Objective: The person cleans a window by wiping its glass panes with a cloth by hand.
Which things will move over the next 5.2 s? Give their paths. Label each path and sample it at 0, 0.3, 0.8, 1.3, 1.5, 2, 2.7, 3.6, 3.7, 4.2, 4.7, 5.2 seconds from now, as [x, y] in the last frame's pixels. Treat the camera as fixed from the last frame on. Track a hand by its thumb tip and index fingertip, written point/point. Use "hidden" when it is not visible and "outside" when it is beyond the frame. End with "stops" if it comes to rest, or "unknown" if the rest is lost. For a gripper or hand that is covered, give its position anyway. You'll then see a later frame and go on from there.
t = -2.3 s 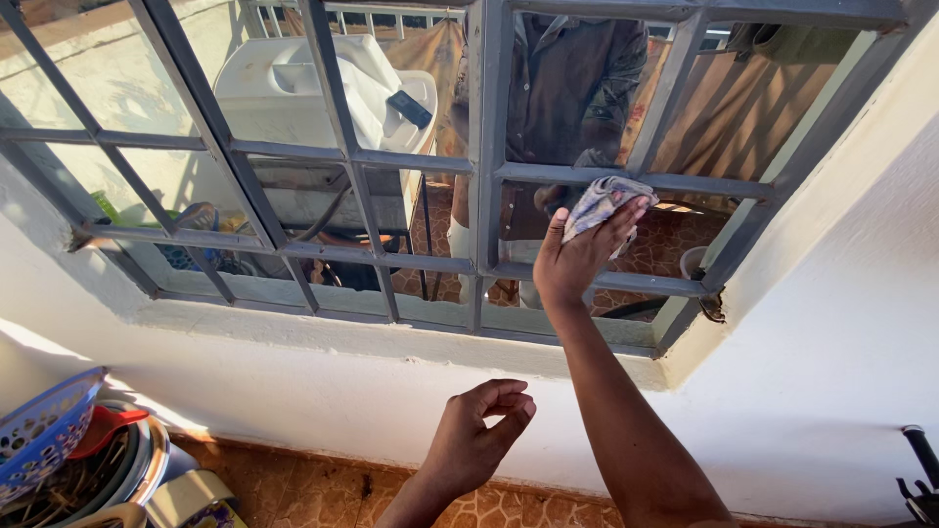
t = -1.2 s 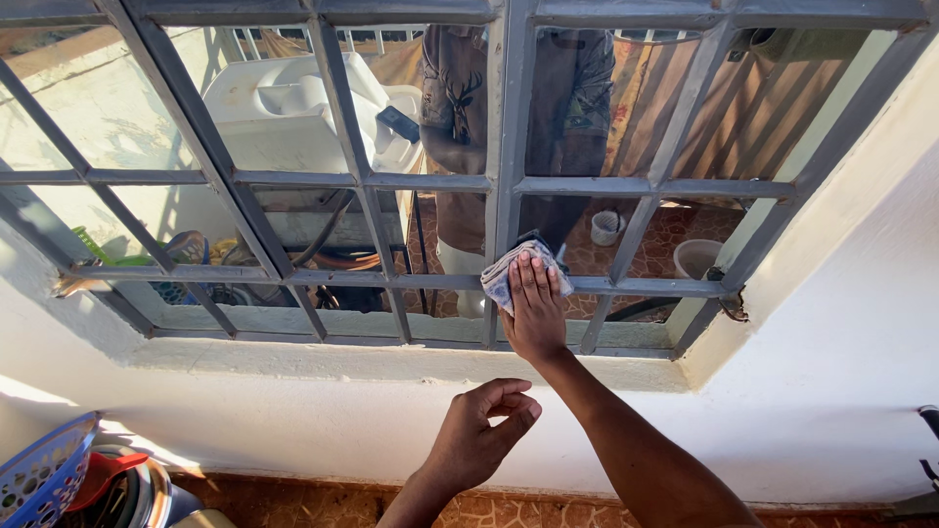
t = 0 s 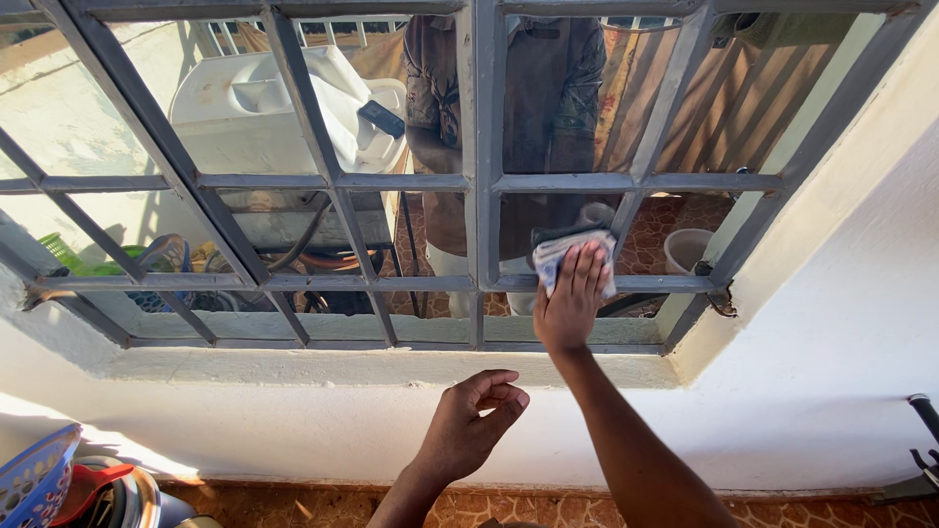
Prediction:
white and blue patterned cloth: [572, 260] [545, 286] [508, 272] [512, 248] [501, 267] [437, 340] [418, 351] [373, 209] [416, 191] [456, 233] [390, 263] [378, 251]
left hand: [520, 400]/[515, 378] [504, 393]/[497, 371] [501, 387]/[497, 366] [495, 388]/[489, 368] [492, 383]/[487, 361] [408, 331]/[440, 319] [378, 333]/[412, 321] [415, 215]/[364, 196] [446, 207]/[398, 176] [475, 257]/[465, 214] [413, 285]/[399, 247] [409, 264]/[383, 228]
right hand: [541, 281]/[576, 246] [517, 304]/[538, 271] [497, 292]/[506, 255] [499, 278]/[506, 238] [488, 292]/[498, 254] [458, 311]/[441, 308] [472, 353]/[482, 319] [506, 338]/[512, 327] [497, 334]/[503, 323] [472, 332]/[484, 323] [454, 340]/[471, 332] [445, 341]/[461, 333]

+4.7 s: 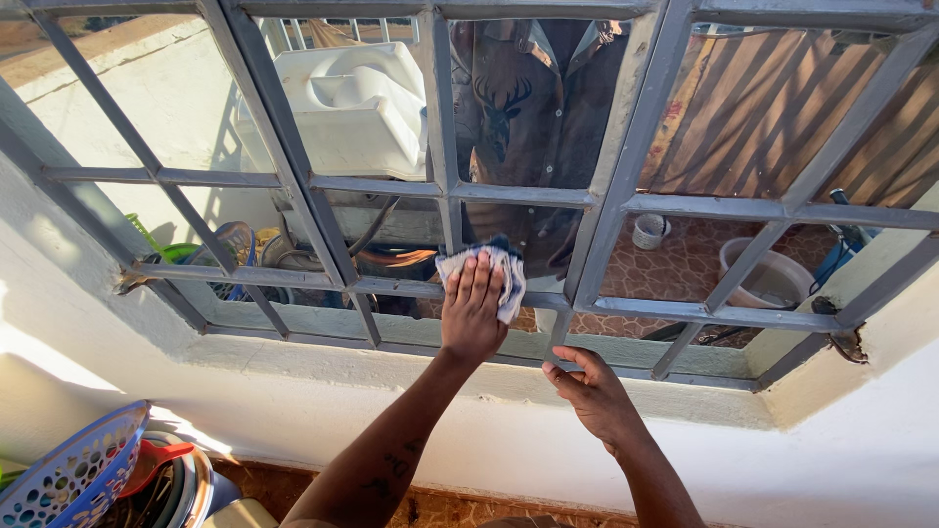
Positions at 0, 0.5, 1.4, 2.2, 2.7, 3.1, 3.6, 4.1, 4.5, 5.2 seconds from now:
white and blue patterned cloth: [483, 279] [477, 267] [550, 286] [474, 299] [485, 304] [531, 307] [490, 233] [356, 262] [379, 222] [389, 262]
left hand: [504, 303]/[494, 263] [506, 282]/[484, 244] [571, 311]/[565, 270] [496, 322]/[492, 289] [510, 326]/[506, 291] [550, 331]/[552, 290] [518, 254]/[506, 216] [346, 250]/[350, 241] [427, 227]/[381, 199] [427, 271]/[389, 242]
right hand: [551, 366]/[560, 357] [542, 366]/[551, 356] [556, 365]/[563, 357] [569, 369]/[576, 361] [574, 368]/[580, 359] [566, 368]/[571, 358] [558, 378]/[561, 369] [532, 378]/[538, 368] [520, 372]/[524, 362] [522, 259]/[551, 214]

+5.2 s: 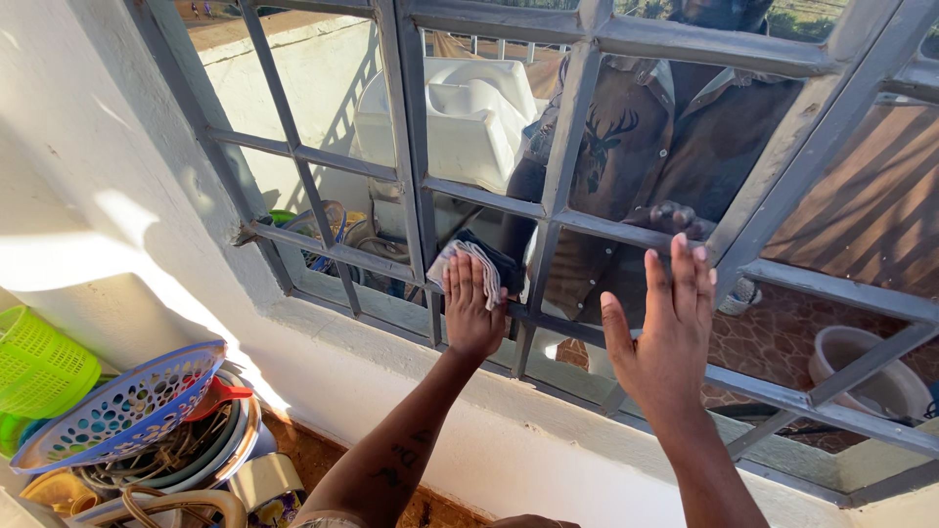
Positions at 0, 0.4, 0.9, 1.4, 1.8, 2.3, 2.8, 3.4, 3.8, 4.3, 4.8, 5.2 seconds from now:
white and blue patterned cloth: [468, 271] [455, 284] [492, 301] [512, 310] [511, 310] [523, 256] [453, 218] [463, 227] [463, 284] [477, 289] [500, 301] [529, 319]
left hand: [502, 288]/[472, 252] [495, 299]/[456, 268] [525, 321]/[499, 287] [538, 334]/[526, 295] [537, 338]/[530, 298] [548, 285]/[538, 240] [481, 227]/[440, 200] [500, 236]/[453, 208] [492, 287]/[452, 268] [514, 307]/[474, 280] [519, 312]/[481, 288] [542, 335]/[516, 301]
right hand: [607, 301]/[647, 262] [609, 267]/[659, 222] [612, 269]/[661, 224] [610, 269]/[659, 225] [609, 268]/[657, 224] [609, 265]/[655, 221] [610, 269]/[655, 224] [614, 271]/[660, 221] stops

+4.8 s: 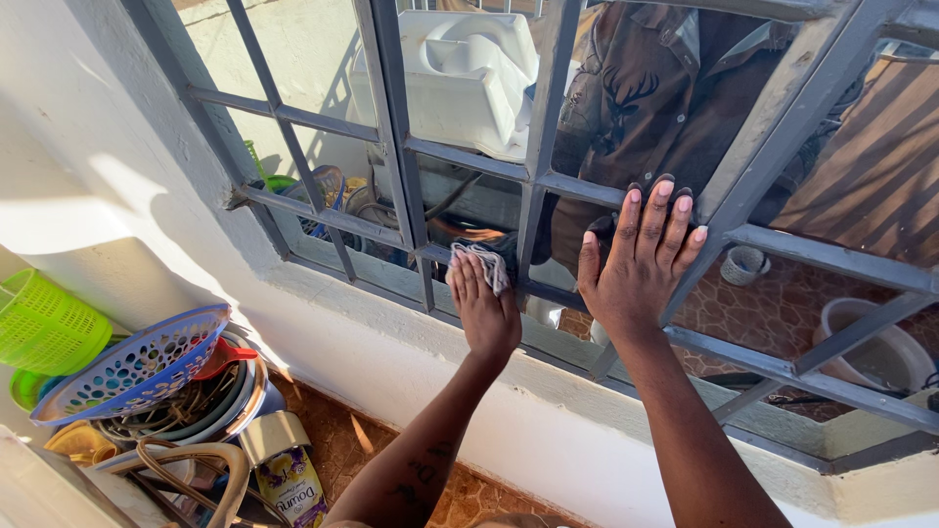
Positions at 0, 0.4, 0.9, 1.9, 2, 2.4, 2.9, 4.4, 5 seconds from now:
white and blue patterned cloth: [478, 268] [506, 285] [462, 214] [600, 66] [683, 99] [581, 62] [583, 70] [598, 215] [617, 217]
left hand: [497, 279]/[460, 255] [518, 302]/[494, 268] [452, 214]/[475, 191] [638, 118]/[618, 40] [681, 147]/[686, 66] [624, 105]/[601, 27] [623, 107]/[592, 28] [608, 248]/[616, 193] [624, 252]/[634, 203]
right hand: [592, 236]/[638, 191] [593, 242]/[638, 192] [606, 248]/[664, 204] [648, 244]/[721, 201] [647, 242]/[724, 202] [643, 247]/[721, 203] [641, 246]/[716, 202] [643, 251]/[726, 206] [652, 270]/[722, 203]

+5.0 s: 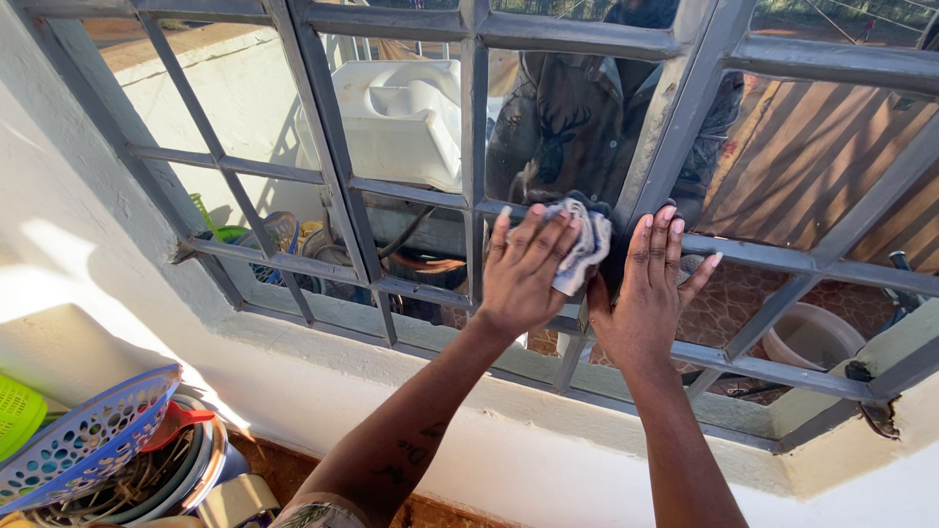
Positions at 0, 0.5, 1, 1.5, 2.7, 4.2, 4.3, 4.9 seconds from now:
white and blue patterned cloth: [563, 242] [512, 106] [537, 97] [550, 162] [364, 150] [417, 158] [434, 192] [377, 137]
left hand: [574, 274]/[576, 227] [515, 156]/[503, 82] [587, 115]/[529, 56] [586, 199]/[570, 136] [382, 152]/[365, 130] [462, 189]/[425, 141] [465, 214]/[443, 164] [418, 150]/[367, 106]
right hand: [602, 288]/[653, 221] [594, 277]/[651, 229] [592, 275]/[656, 230] [595, 281]/[650, 230] [588, 276]/[655, 226] [523, 225]/[557, 176] stops

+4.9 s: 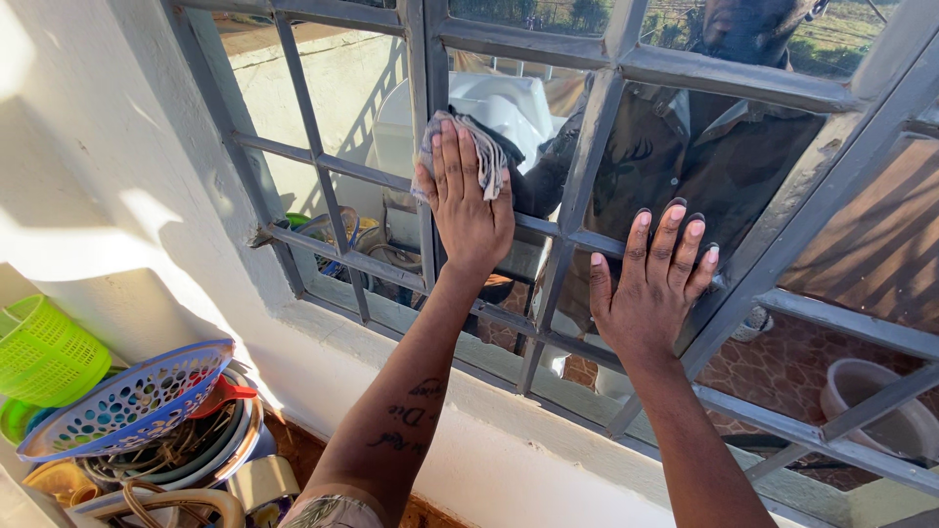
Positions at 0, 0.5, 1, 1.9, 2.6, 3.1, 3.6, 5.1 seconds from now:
white and blue patterned cloth: [465, 155] [461, 110] [545, 185] [494, 218] [552, 241] [570, 139] [456, 14] outside
left hand: [503, 172]/[460, 126] [503, 131]/[461, 82] [573, 217]/[568, 159] [521, 248]/[516, 199] [572, 268]/[552, 219] [590, 180]/[573, 119] [482, 24]/outside outside
right hand: [598, 259]/[644, 214] [598, 261]/[643, 215] [599, 258]/[641, 213] [598, 259]/[643, 213] [602, 259]/[647, 212] [603, 262]/[645, 218] [602, 262]/[645, 217] outside

